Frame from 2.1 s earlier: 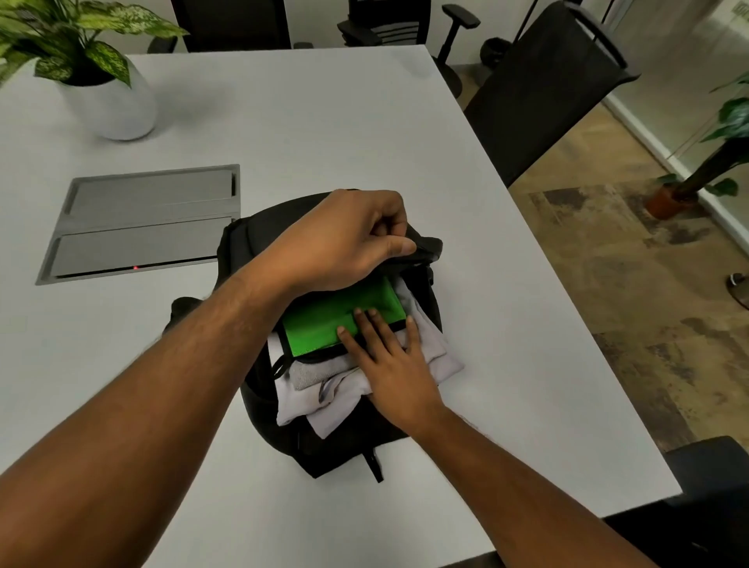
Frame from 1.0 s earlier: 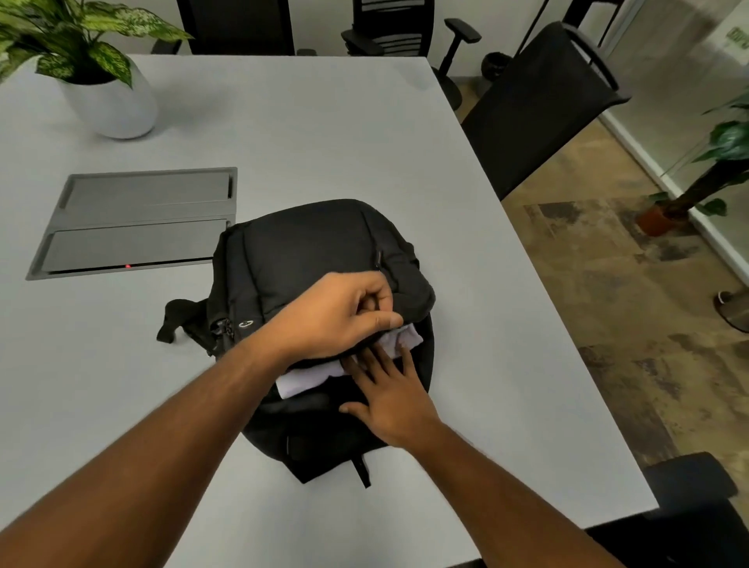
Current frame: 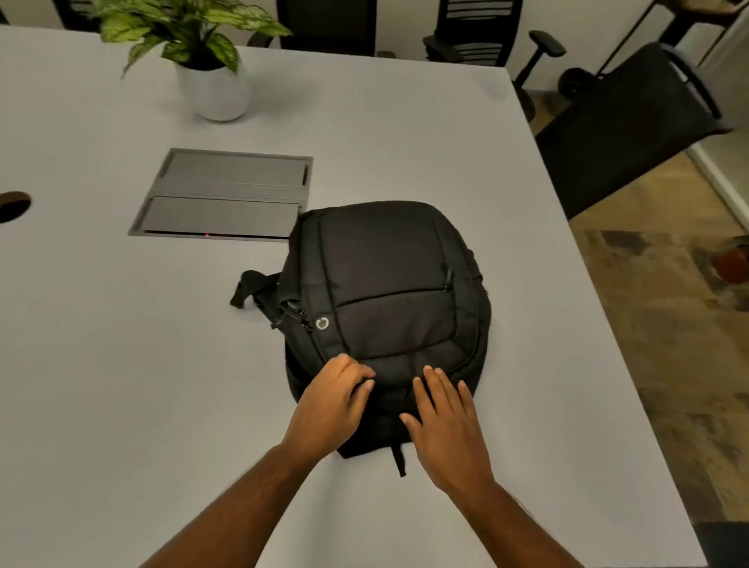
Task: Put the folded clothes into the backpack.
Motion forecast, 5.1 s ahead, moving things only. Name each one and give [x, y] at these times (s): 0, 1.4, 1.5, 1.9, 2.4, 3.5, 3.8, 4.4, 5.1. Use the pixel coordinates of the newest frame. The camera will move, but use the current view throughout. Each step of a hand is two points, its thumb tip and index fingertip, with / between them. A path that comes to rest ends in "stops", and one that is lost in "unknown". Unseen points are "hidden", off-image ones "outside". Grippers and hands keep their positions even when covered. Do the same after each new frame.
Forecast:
black backpack: [384, 319] [384, 313] [385, 313] [387, 315] [388, 316] [366, 318] [368, 317] [365, 322] [356, 323]
left hand: [370, 381]/[372, 376] [267, 328]/[267, 332] [263, 328]/[268, 333] [284, 317]/[288, 329] [298, 335]/[297, 332] [336, 356]/[345, 348] [356, 429]/[370, 417] [347, 414]/[348, 413] [408, 425]/[406, 402]
right hand: [407, 411]/[419, 386] [282, 343]/[274, 325] [280, 343]/[275, 331] [281, 362]/[274, 346] [289, 377]/[282, 362] [363, 429]/[364, 431] [378, 422]/[374, 417] [440, 425]/[429, 430] [488, 407]/[481, 411]

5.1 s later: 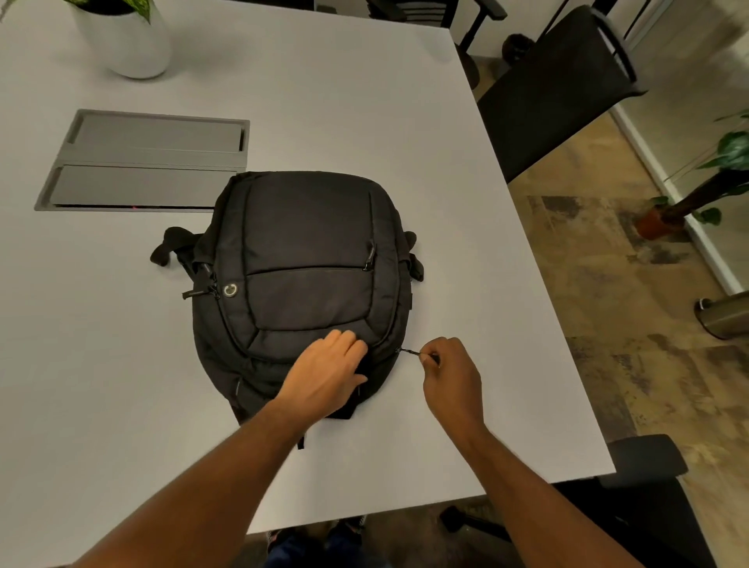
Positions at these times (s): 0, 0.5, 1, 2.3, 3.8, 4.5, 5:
black backpack: [304, 290] [307, 293] [306, 299] [306, 300] [306, 300] [303, 302] [278, 290]
left hand: [360, 384]/[357, 362] [365, 372]/[360, 368] [355, 384]/[352, 379] [328, 294]/[308, 255] [320, 307]/[305, 260] [316, 308]/[301, 263] [287, 298]/[271, 255]
right hand: [434, 359]/[426, 364] [442, 326]/[434, 330] [440, 291]/[436, 287] [344, 296]/[358, 261] [339, 315]/[356, 274] [337, 323]/[383, 268] [323, 344]/[352, 261]

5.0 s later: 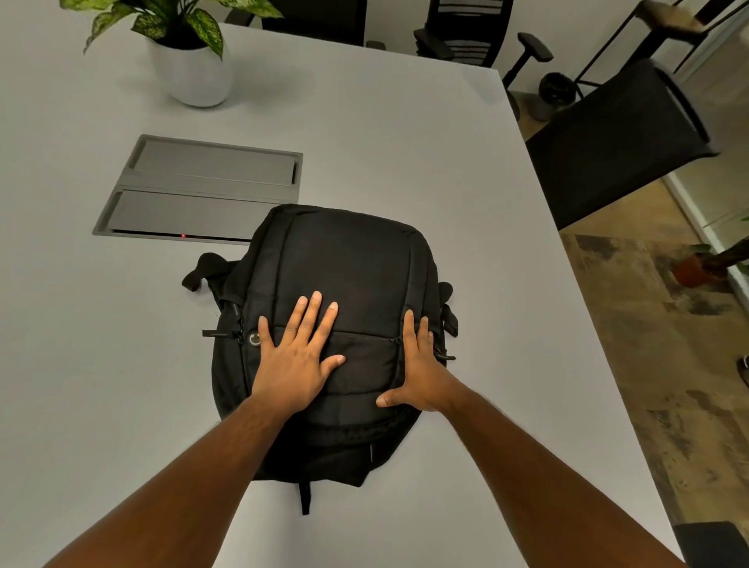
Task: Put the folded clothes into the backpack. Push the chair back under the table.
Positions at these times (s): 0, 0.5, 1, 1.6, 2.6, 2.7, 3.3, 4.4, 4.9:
black backpack: [330, 337] [261, 264] [228, 231] [198, 203] stops
black mesh-back office chair: [714, 548] [714, 548] [714, 548] [714, 548] [714, 548] [714, 548] [714, 548] outside outside
left hand: [343, 351]/[330, 304] [259, 266]/[242, 226] [248, 268]/[227, 231] [214, 234]/[190, 201] [261, 295]/[245, 263] [277, 306]/[261, 272] [388, 383]/[382, 337] outside outside
right hand: [375, 400]/[408, 312] [298, 296]/[332, 240] [257, 280]/[273, 222] [242, 267]/[237, 205] [271, 307]/[281, 258] [288, 323]/[303, 273] [410, 414]/[445, 369] outside outside

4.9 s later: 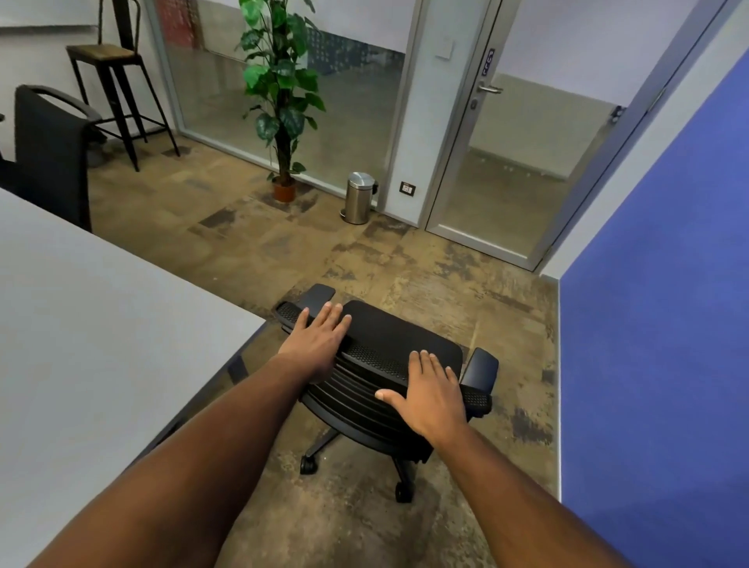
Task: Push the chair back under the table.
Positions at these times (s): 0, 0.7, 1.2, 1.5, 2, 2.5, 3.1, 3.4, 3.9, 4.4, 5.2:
black mesh-back office chair: [384, 369] [383, 394] [380, 449] [377, 513] outside outside outside outside outside outside outside
left hand: [321, 346]/[347, 308] [321, 365]/[335, 342] [309, 420]/[326, 387] [291, 480]/[308, 438] outside outside outside outside outside outside outside
right hand: [378, 384]/[417, 347] [382, 404]/[404, 393] [380, 465]/[404, 440] [374, 527]/[398, 497] outside outside outside outside outside outside outside

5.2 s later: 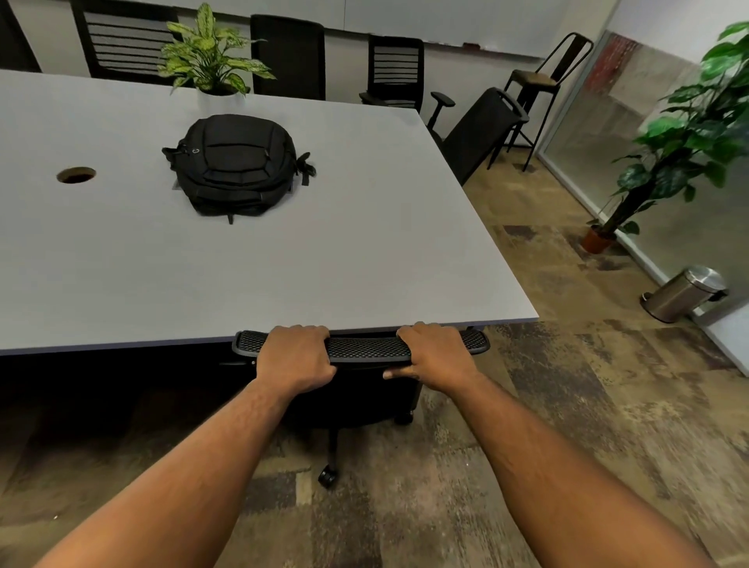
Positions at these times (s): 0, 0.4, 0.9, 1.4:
black mesh-back office chair: [353, 369] [343, 355] [349, 347] [361, 349]
left hand: [326, 360]/[324, 345] [318, 343]/[313, 331] [325, 336]/[317, 325] [357, 340]/[335, 321]
right hand: [382, 374]/[403, 338] [372, 358]/[393, 324] [373, 352]/[385, 308] [373, 343]/[383, 317]

